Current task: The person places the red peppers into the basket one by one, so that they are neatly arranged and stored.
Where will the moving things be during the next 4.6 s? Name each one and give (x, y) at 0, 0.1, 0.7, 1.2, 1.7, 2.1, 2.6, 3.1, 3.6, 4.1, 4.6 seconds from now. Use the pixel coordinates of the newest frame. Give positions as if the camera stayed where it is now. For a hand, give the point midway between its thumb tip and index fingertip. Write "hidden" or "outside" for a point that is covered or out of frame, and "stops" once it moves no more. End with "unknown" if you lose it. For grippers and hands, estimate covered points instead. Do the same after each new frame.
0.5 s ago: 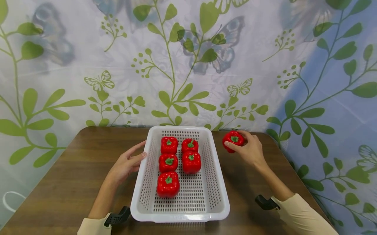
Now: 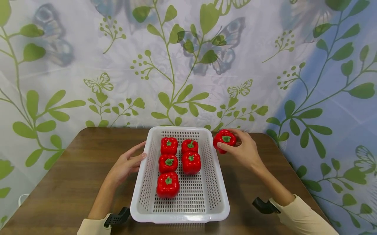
red bell pepper: (224, 142) (222, 142) (209, 154) (200, 173) (195, 181) (193, 184) stops
right hand: (226, 137) (224, 138) (208, 153) (198, 172) (193, 180) stops

